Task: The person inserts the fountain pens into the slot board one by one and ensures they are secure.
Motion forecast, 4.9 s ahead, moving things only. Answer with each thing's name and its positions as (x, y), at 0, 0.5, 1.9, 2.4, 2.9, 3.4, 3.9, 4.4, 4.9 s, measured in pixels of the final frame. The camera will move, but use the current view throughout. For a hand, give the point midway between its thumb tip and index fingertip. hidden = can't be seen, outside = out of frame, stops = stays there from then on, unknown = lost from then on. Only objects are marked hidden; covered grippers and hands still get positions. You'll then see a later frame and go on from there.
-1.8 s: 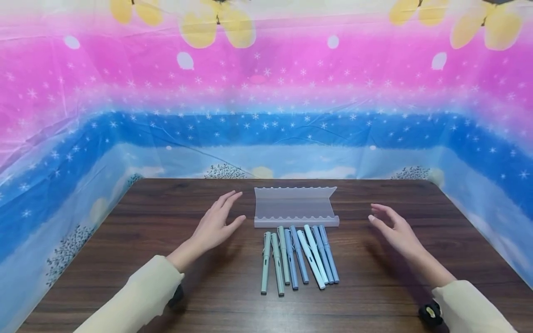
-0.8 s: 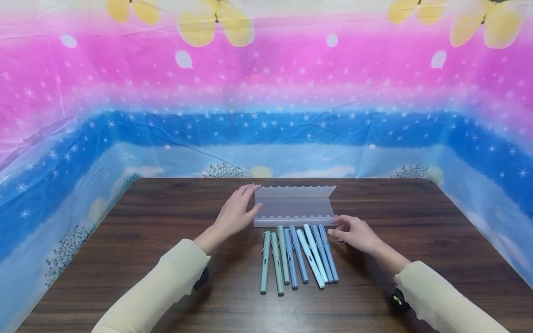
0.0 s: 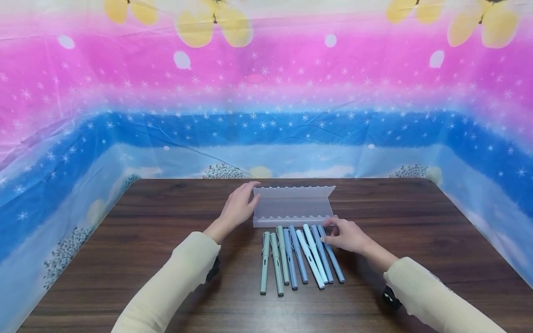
gray-blue fountain pen: (331, 254) (339, 255) (336, 228) (338, 209) (336, 191) (335, 191) (333, 192) stops
right hand: (314, 229) (315, 231) (322, 202) (329, 187) (328, 172) (327, 174) (325, 175) (322, 178) (322, 177)

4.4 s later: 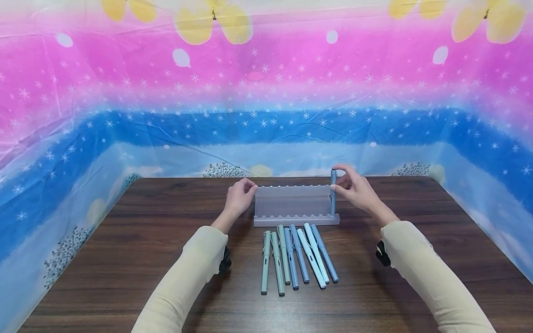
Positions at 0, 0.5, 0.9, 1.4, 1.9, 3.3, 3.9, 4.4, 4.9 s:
right hand: (324, 176) (323, 176) (322, 175) (323, 175) (323, 175) (312, 218) (307, 225) (310, 230) (311, 233)

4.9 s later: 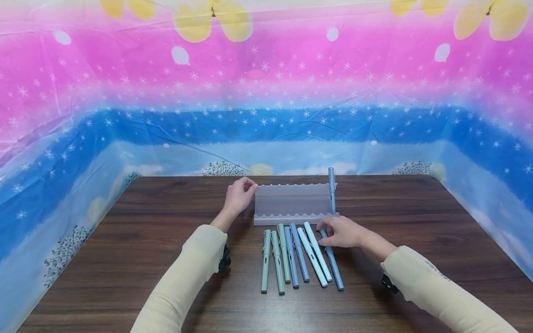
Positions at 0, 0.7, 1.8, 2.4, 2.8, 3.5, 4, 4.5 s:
gray-blue fountain pen: (331, 260) (336, 255) (335, 217) (331, 198) (330, 189) (329, 189) (326, 192) (326, 192)
right hand: (311, 232) (311, 226) (323, 189) (322, 174) (322, 166) (322, 168) (318, 173) (317, 174)

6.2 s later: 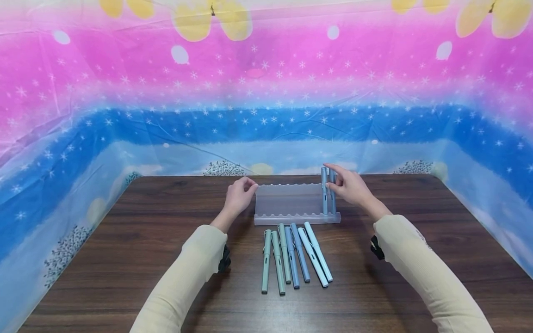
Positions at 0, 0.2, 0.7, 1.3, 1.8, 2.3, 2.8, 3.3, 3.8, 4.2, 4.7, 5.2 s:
pale blue fountain pen: (318, 252) (318, 252) (318, 252) (318, 252) (318, 252) (321, 253) (328, 256) (332, 258) (335, 248) (332, 233) (326, 220) (324, 204)
right hand: (317, 173) (318, 174) (314, 192) (313, 213) (304, 224) (304, 225) (307, 228) (308, 230) (309, 220) (310, 206) (312, 192) (312, 179)

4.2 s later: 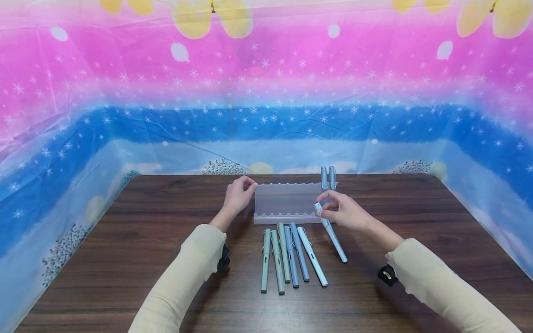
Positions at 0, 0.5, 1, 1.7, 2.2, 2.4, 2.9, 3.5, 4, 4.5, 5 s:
pale blue fountain pen: (331, 232) (326, 220) (323, 204) (322, 187) (320, 190) stops
right hand: (310, 205) (312, 192) (312, 179) (315, 166) (313, 170) (311, 172) stops

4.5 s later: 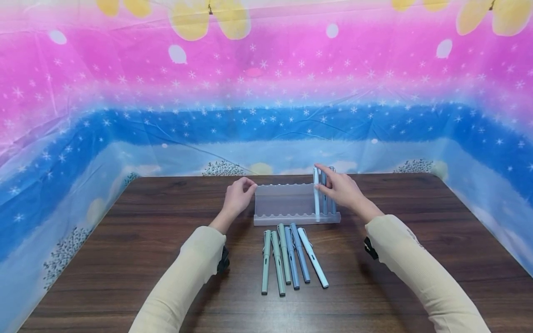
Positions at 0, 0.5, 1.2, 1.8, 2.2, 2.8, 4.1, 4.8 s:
pale blue fountain pen: (313, 258) (313, 258) (313, 258) (313, 258) (313, 258) (313, 258) (325, 260) (327, 256)

